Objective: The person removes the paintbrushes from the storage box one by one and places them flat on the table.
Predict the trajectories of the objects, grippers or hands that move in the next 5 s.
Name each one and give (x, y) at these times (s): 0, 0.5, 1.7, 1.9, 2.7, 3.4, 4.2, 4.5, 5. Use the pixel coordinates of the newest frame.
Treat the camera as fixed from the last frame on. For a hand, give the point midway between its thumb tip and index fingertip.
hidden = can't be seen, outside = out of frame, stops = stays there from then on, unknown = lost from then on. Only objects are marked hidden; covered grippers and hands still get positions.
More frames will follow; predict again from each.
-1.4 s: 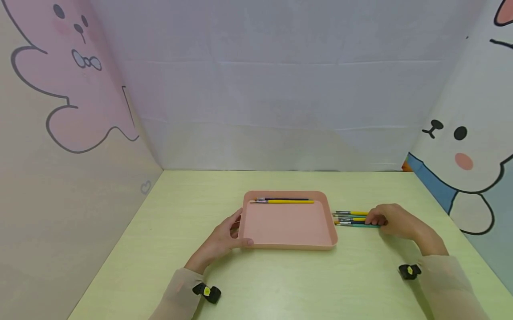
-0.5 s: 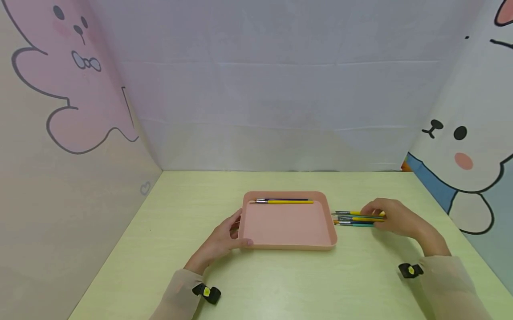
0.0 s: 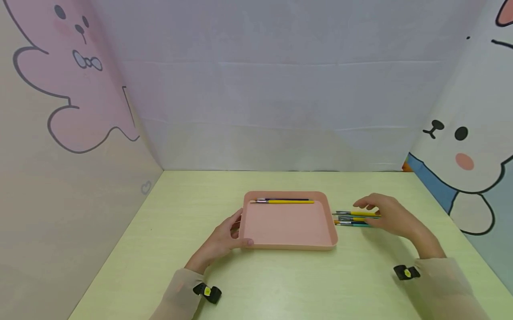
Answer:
yellow flat paintbrush: (283, 202) (283, 202) (283, 202) (283, 202) (283, 202) (281, 203) (283, 209) stops
right hand: (358, 214) (345, 213) (306, 204) (298, 202) (278, 204) (277, 209) (282, 210) stops

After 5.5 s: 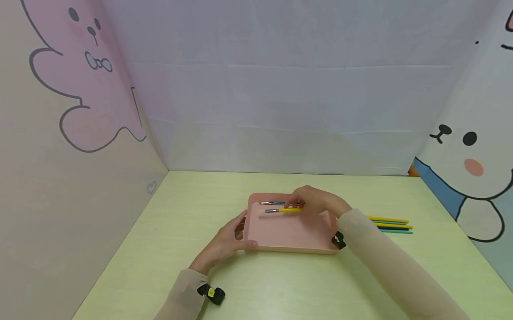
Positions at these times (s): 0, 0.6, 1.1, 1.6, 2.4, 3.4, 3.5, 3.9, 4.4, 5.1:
yellow flat paintbrush: (292, 210) (310, 202) (335, 205) (360, 214) (376, 219) (379, 229) stops
right hand: (294, 207) (315, 202) (340, 207) (361, 215) (381, 220) (378, 232) stops

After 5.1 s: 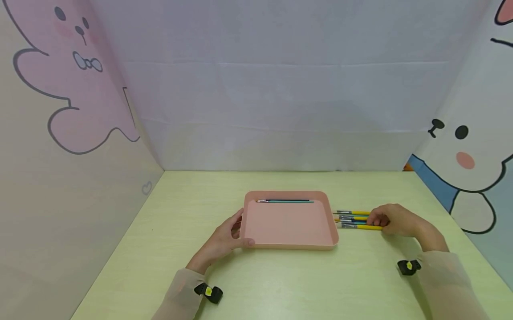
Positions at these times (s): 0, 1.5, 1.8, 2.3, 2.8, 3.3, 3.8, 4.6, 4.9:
right hand: (375, 229) (357, 210) (351, 208) (342, 208) (330, 210) (316, 202) (297, 199) (284, 203) (282, 204)

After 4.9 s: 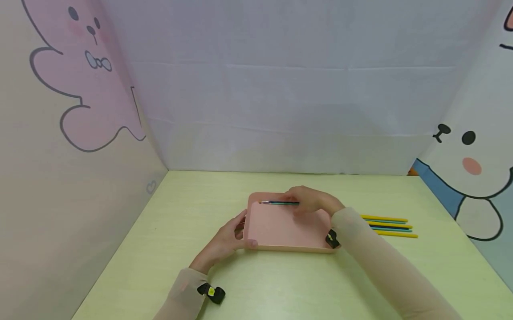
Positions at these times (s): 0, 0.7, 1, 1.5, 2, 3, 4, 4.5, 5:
thin teal paintbrush: (288, 204) (288, 207) (289, 210) (289, 213) (289, 215) (304, 209) (352, 218) (369, 227) (374, 227)
right hand: (286, 206) (287, 210) (287, 212) (290, 213) (291, 213) (308, 209) (355, 220) (371, 228) (377, 229)

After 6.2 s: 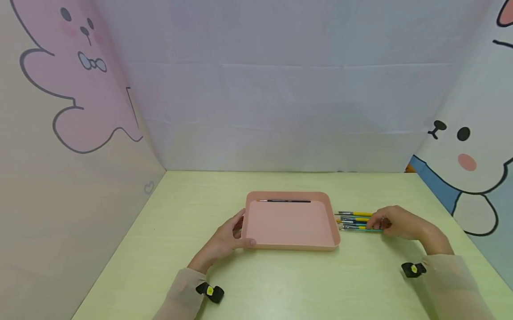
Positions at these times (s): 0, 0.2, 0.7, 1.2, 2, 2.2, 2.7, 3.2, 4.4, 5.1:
right hand: (375, 232) (375, 232) (377, 233) (378, 233) (369, 226) (362, 221) (349, 216) (335, 213) (292, 203) (281, 205)

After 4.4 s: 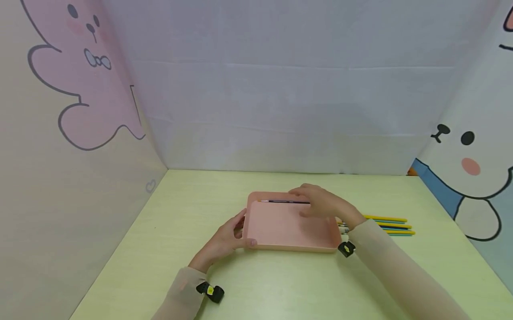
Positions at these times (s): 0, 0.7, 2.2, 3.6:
thin dark navy paintbrush: (285, 201) (284, 202) (284, 210) (286, 213)
right hand: (294, 204) (283, 206) (287, 213) (291, 212)

